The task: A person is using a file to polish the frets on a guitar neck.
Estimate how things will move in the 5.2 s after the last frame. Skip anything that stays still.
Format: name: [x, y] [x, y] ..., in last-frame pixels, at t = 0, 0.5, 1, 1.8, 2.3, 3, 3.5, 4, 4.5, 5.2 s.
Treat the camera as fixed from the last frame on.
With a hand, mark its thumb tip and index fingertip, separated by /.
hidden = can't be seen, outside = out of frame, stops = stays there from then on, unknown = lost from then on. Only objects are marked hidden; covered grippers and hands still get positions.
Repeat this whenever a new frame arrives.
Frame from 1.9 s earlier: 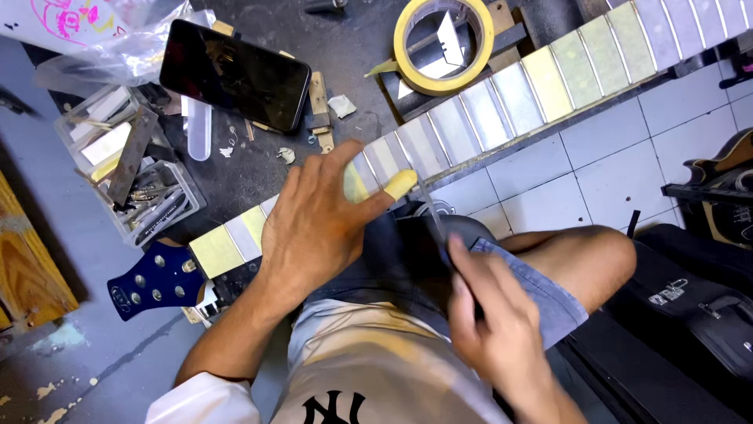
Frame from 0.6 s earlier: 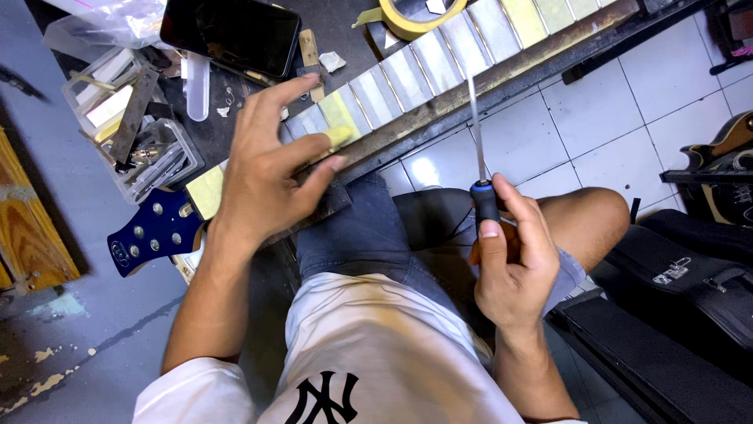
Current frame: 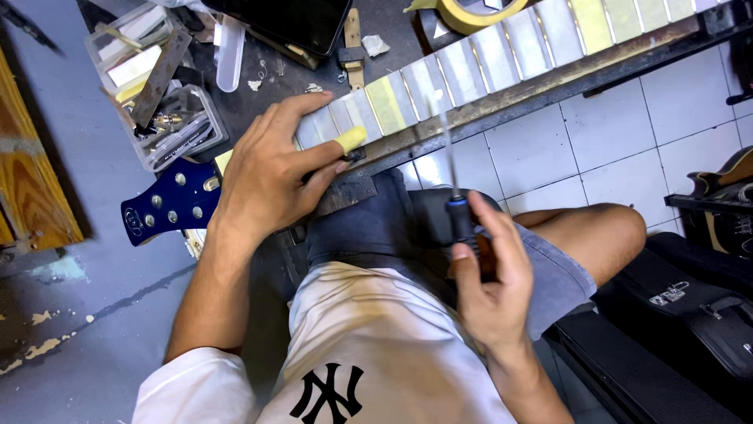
metal file with black and blue handle: [455, 194] [410, 207] [408, 206] [403, 194] [406, 207] [403, 182] [383, 140] [397, 155] [402, 192] [407, 201]
left hand: [344, 159]/[335, 155] [322, 164]/[355, 152] [314, 164]/[362, 143] [320, 171]/[354, 147] [316, 168]/[361, 155] [319, 169]/[363, 150] [322, 167]/[365, 141] [311, 162]/[356, 150] [317, 162]/[369, 140] [310, 174]/[365, 144]
right hand: [462, 244]/[474, 198] [421, 250]/[422, 205] [420, 251]/[423, 202] [417, 235]/[419, 186] [420, 247]/[420, 205] [412, 231]/[415, 181] [396, 203]/[396, 150] [411, 207]/[408, 153] [413, 244]/[408, 199] [419, 251]/[412, 205]

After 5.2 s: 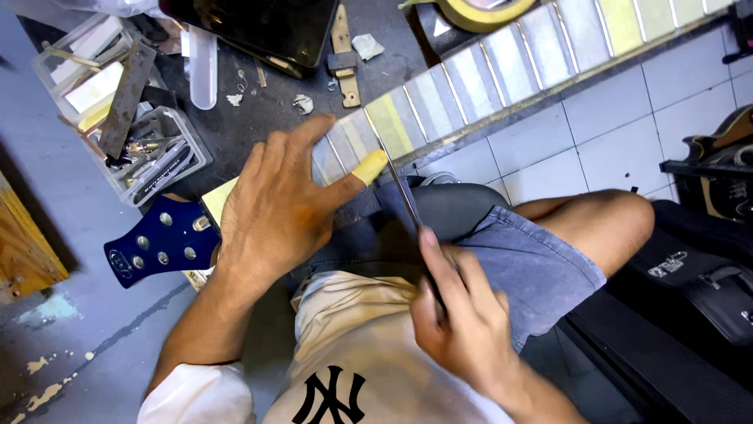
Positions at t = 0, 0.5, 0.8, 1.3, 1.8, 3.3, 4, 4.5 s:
metal file with black and blue handle: [419, 228] [423, 185] [427, 203] [423, 221] [423, 240] [394, 160] [399, 179] [415, 179]
left hand: [309, 200]/[367, 167] [366, 193]/[345, 163] [351, 185]/[347, 151] [331, 183]/[353, 142] [327, 181]/[360, 179] [334, 184]/[362, 171] [344, 176]/[363, 173] [333, 180]/[357, 178]
right hand: [435, 280]/[427, 236] [435, 235]/[440, 184] [438, 254]/[444, 206] [436, 269]/[440, 225] [438, 285]/[437, 248] [404, 211]/[402, 152] [412, 238]/[410, 187] [428, 227]/[429, 178]

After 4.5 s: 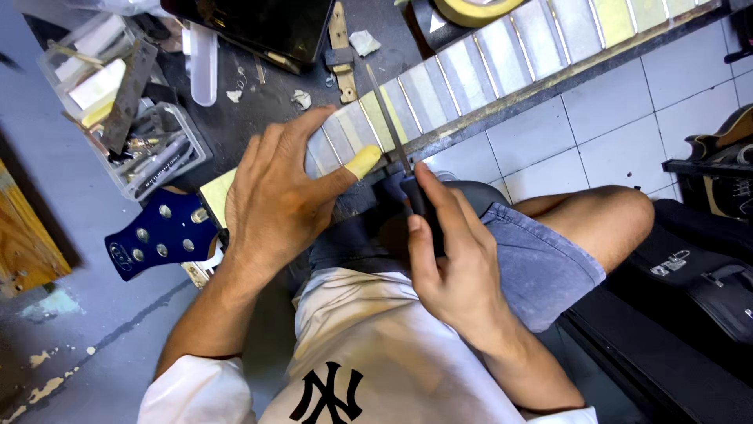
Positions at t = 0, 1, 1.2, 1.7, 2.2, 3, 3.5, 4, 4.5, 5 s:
metal file with black and blue handle: [407, 170] [400, 166] [412, 182] [388, 166] [379, 141] [408, 245] [417, 236] [405, 201] [417, 234] [413, 224]
left hand: [328, 173]/[350, 170] [328, 189]/[346, 181] [323, 172]/[347, 175] [335, 168]/[354, 171] [319, 181]/[356, 165] [345, 178]/[332, 110] [356, 178]/[347, 185] [338, 170]/[357, 172] [337, 171]/[359, 173] [352, 173]/[360, 168]
right hand: [420, 217]/[421, 169] [413, 215]/[411, 161] [428, 235]/[433, 185] [400, 230]/[397, 173] [394, 205]/[391, 141] [430, 291]/[429, 247] [433, 284]/[434, 242] [418, 254]/[411, 208] [437, 281]/[437, 236] [428, 277]/[427, 230]

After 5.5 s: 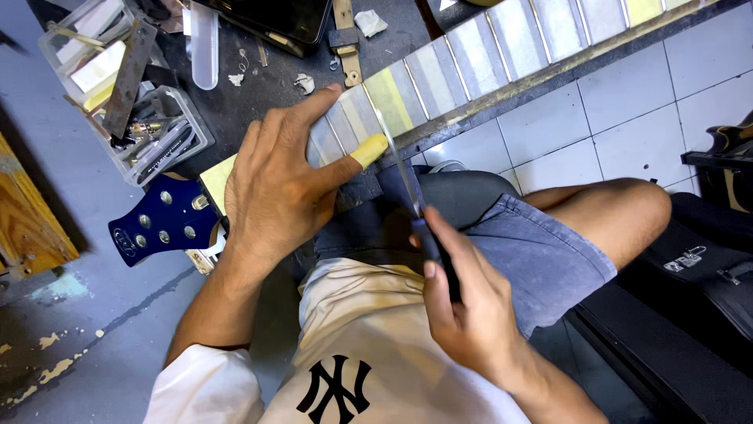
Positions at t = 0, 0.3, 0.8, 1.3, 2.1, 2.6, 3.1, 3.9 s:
metal file with black and blue handle: [416, 214] [396, 164] [393, 162] [425, 228] [417, 203] [401, 152] [424, 219] [419, 220]
left hand: [327, 165]/[356, 164] [324, 174]/[350, 170] [323, 164]/[355, 163] [319, 169]/[357, 159] [353, 163]/[359, 152] [333, 172]/[352, 160] [331, 175]/[350, 159] [347, 179]/[352, 157]
right hand: [435, 264]/[434, 215] [411, 228]/[408, 171] [406, 227]/[408, 169] [443, 272]/[441, 224] [433, 252]/[434, 191] [428, 207]/[427, 139] [441, 266]/[439, 221] [435, 270]/[431, 229]

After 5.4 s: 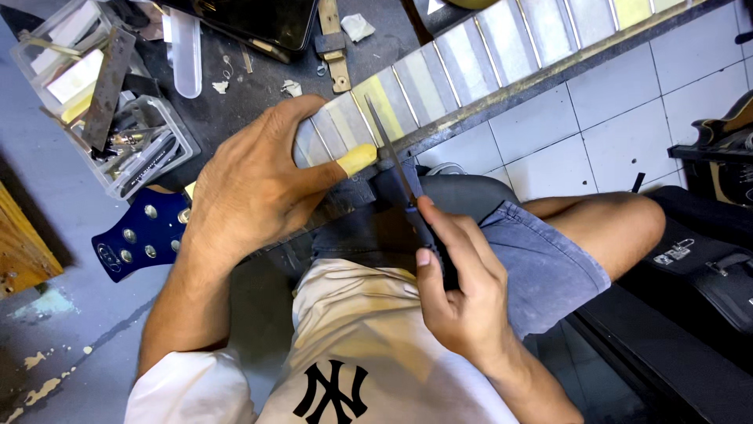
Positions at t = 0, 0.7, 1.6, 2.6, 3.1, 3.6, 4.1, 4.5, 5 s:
metal file with black and blue handle: [411, 203] [391, 181] [383, 167] [416, 240] [411, 228] [393, 188] [382, 165] [405, 210] [409, 214]
left hand: [337, 175]/[334, 167] [314, 187]/[344, 165] [325, 185]/[361, 154] [328, 181]/[331, 162] [333, 186]/[338, 168] [328, 171]/[327, 160] [330, 168]/[323, 155] [334, 176]/[329, 160] [342, 162]/[327, 110]
right hand: [430, 248]/[425, 205] [404, 242]/[400, 188] [400, 218]/[399, 161] [432, 287]/[434, 239] [424, 278]/[427, 232] [406, 239]/[407, 181] [399, 228]/[397, 160] [418, 270]/[416, 213] [421, 273]/[416, 217]

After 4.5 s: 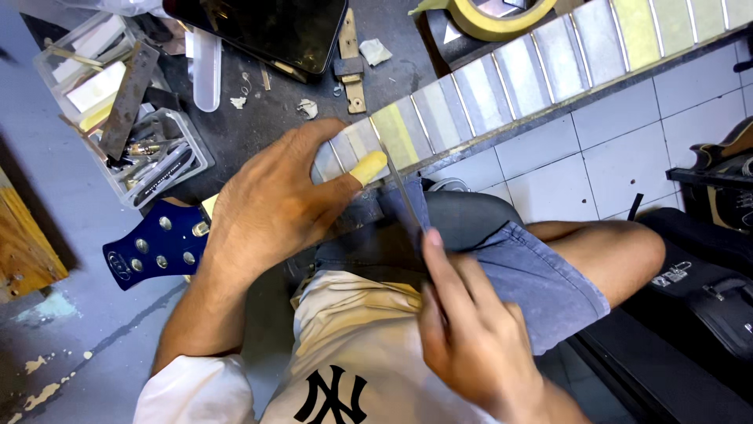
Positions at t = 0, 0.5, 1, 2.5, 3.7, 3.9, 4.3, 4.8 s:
metal file with black and blue handle: [419, 231] [423, 235] [424, 251] [393, 174] [415, 224] [397, 178] [396, 182] [427, 256]
left hand: [350, 193]/[346, 179] [360, 182]/[346, 130] [359, 196]/[349, 130] [340, 190]/[353, 188] [338, 197]/[382, 162] [330, 183]/[368, 166] [333, 187]/[375, 174] [329, 196]/[367, 179]
right hand: [430, 290]/[431, 234] [433, 292]/[431, 239] [439, 298]/[441, 253] [406, 234]/[407, 173] [421, 288]/[420, 236] [403, 250]/[404, 185] [404, 247]/[409, 185] [435, 301]/[437, 270]

